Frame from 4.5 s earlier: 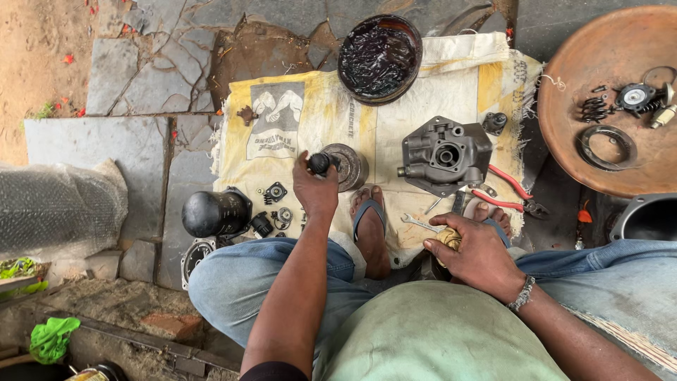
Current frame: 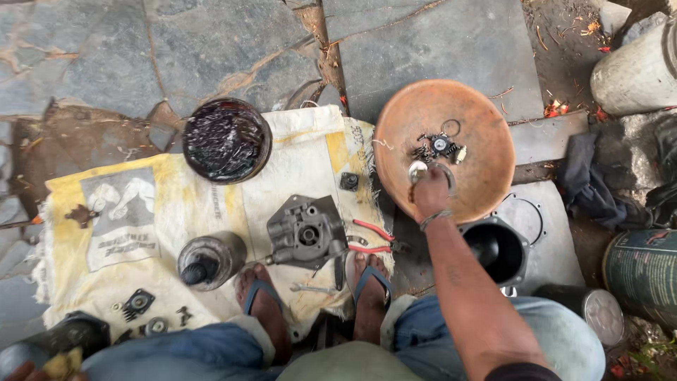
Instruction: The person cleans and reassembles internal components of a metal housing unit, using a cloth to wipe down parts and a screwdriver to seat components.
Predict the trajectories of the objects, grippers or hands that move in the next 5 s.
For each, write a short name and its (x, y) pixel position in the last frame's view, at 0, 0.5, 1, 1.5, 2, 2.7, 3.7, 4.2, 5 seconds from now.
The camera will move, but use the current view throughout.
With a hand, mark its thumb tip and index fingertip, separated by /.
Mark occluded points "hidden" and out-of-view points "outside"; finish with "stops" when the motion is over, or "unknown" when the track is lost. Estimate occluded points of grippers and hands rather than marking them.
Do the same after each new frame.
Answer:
yellow wiping cloth: hidden (444, 355) (448, 355) (457, 352) (500, 357) (455, 366) outside outside outside
round metal piston with brass stem: (419, 170) (437, 196) (465, 234) (511, 298) (503, 317) (469, 336) (433, 357) (413, 366) hidden
right hand: (422, 171)/(423, 170) (464, 290)/(429, 285) (476, 333)/(447, 311) (555, 297)/(497, 284) (542, 318)/(494, 307) (492, 317)/(457, 319) outside/(440, 336) outside/(418, 345) outside

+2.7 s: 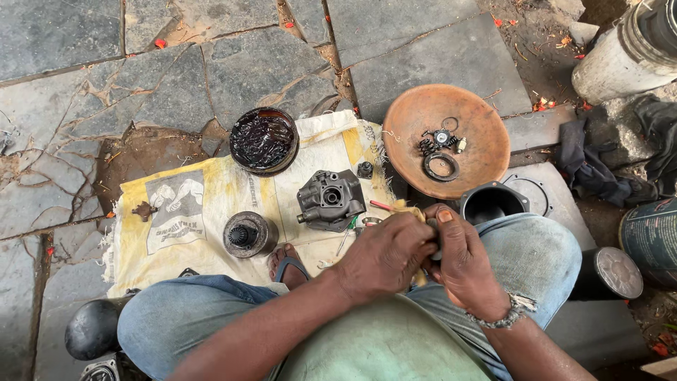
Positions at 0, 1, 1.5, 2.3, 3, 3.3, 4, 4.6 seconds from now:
yellow wiping cloth: (415, 238) (389, 277) (370, 274) (353, 283) (375, 303) (390, 314) (369, 289) (355, 273)
round metal piston with brass stem: (435, 235) (398, 237) (381, 240) hidden hidden hidden hidden (366, 255)
left hand: (432, 256)/(433, 233) (389, 222)/(392, 240) (373, 221)/(378, 232) (350, 256)/(358, 252) (379, 333)/(374, 307) (371, 338)/(365, 306) (366, 303)/(355, 270) (376, 269)/(363, 235)
right hand: (449, 212)/(425, 225) (388, 237)/(398, 211) (379, 267)/(380, 214) (498, 352)/(465, 279) (495, 339)/(458, 274) (491, 320)/(478, 255) (434, 300)/(413, 238) (372, 272)/(364, 221)

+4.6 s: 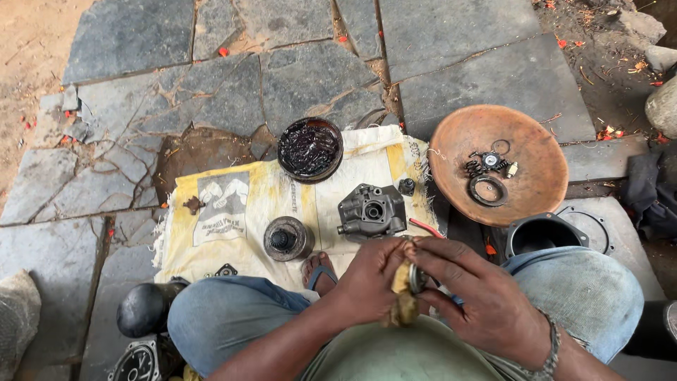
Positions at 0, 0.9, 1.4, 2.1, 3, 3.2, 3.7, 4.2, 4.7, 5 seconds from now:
yellow wiping cloth: (402, 294) (396, 303) (394, 304) (417, 268) (424, 272) (418, 279) (402, 294) (403, 300) (398, 303) (408, 295)
round metal piston with brass stem: (417, 277) (406, 249) (399, 258) (337, 258) (360, 277) (366, 285) (370, 294) (372, 297) (364, 288) (371, 276)
left hand: (425, 292)/(414, 255) (392, 262)/(409, 266) (414, 290)/(378, 246) (324, 238)/(345, 241) (347, 245)/(367, 258) (347, 245)/(371, 268) (349, 246)/(372, 276) (356, 257)/(376, 288) (333, 248)/(366, 276) (346, 243)/(370, 259)
right hand: (422, 296)/(419, 243) (411, 268)/(400, 252) (413, 259)/(396, 260) (416, 268)/(408, 249) (427, 262)/(426, 255) (418, 269)/(403, 255) (389, 291)/(387, 278) (389, 294)/(391, 287) (383, 299)/(385, 293) (398, 275)/(398, 272)

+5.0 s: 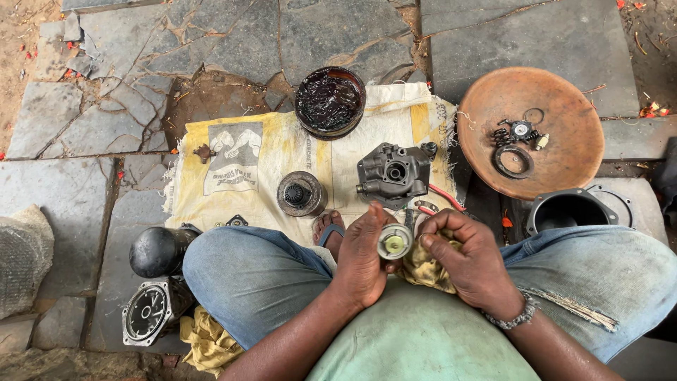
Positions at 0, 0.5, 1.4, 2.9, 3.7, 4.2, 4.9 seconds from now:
yellow wiping cloth: (428, 265) (422, 260) (437, 235) (396, 233) (430, 232) (437, 249) (474, 277)
round metal piston with brass stem: (394, 242) (387, 251) (403, 228) hidden (434, 260) (415, 242) (391, 235)
left hand: (370, 206)/(392, 226) (370, 214)/(385, 233) (396, 217)/(409, 222) (378, 217)/(392, 221) (428, 253)/(425, 253) (412, 254)/(410, 235) (391, 249)/(392, 231)
right hand: (419, 244)/(420, 241) (403, 244)/(407, 240) (435, 215)/(434, 205) (396, 245)/(396, 220) (428, 230)/(424, 226) (440, 243)/(422, 217) (464, 285)/(449, 263)

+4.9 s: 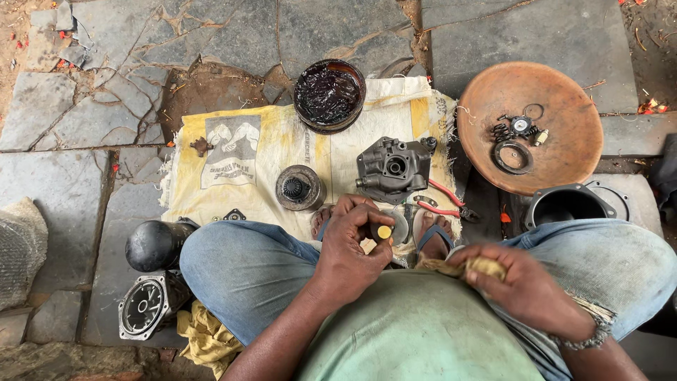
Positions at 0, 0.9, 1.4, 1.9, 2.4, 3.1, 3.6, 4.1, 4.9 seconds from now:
yellow wiping cloth: (471, 269) (443, 247) (427, 243) (422, 240) (419, 224) (399, 158) (396, 161) (420, 149) (390, 151)
round metal piston with brass stem: (389, 229) (417, 236) (409, 227) (404, 228) (375, 215) hidden hidden hidden hidden
left hand: (389, 242)/(390, 225) (426, 254)/(419, 215) (409, 228)/(410, 223) (401, 223)/(406, 229) (382, 219)/(375, 202) (367, 188)/(368, 166) (360, 198)/(373, 167) stops
right hand: (461, 277)/(446, 256) (433, 241)/(432, 229) (431, 244)/(425, 227) (415, 251)/(414, 240) (419, 222)/(416, 220) (398, 166)/(400, 160) (397, 168)/(397, 161) (433, 157)/(425, 151) (404, 163)/(402, 154)

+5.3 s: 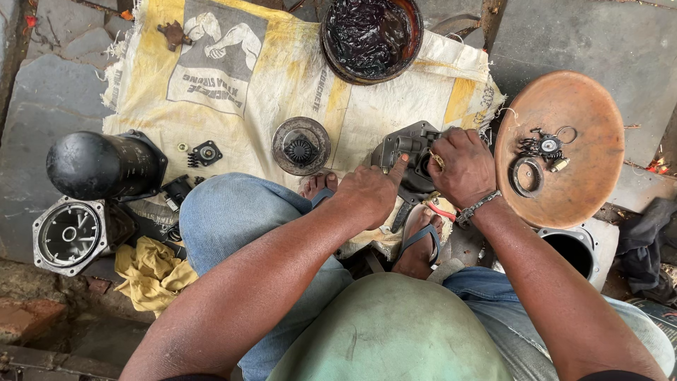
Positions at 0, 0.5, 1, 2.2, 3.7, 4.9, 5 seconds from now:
yellow wiping cloth: (437, 161) (441, 157) hidden (407, 232) (407, 232) hidden hidden
grey metal housing: (413, 159) (413, 159) (413, 159) (413, 159) (413, 159) (541, 224) (534, 202)
left hand: (371, 203)/(399, 157) (370, 210)/(400, 157) (365, 210)/(398, 154) (398, 187)/(388, 166) (380, 184)/(365, 168) (420, 188)/(410, 154) (411, 191)/(403, 155)
right hand: (434, 158)/(436, 150) (431, 171)/(431, 159) (437, 175)/(448, 173) (400, 213)/(401, 217) (434, 226)/(433, 237) (588, 217)/(595, 214) (581, 221)/(592, 218)

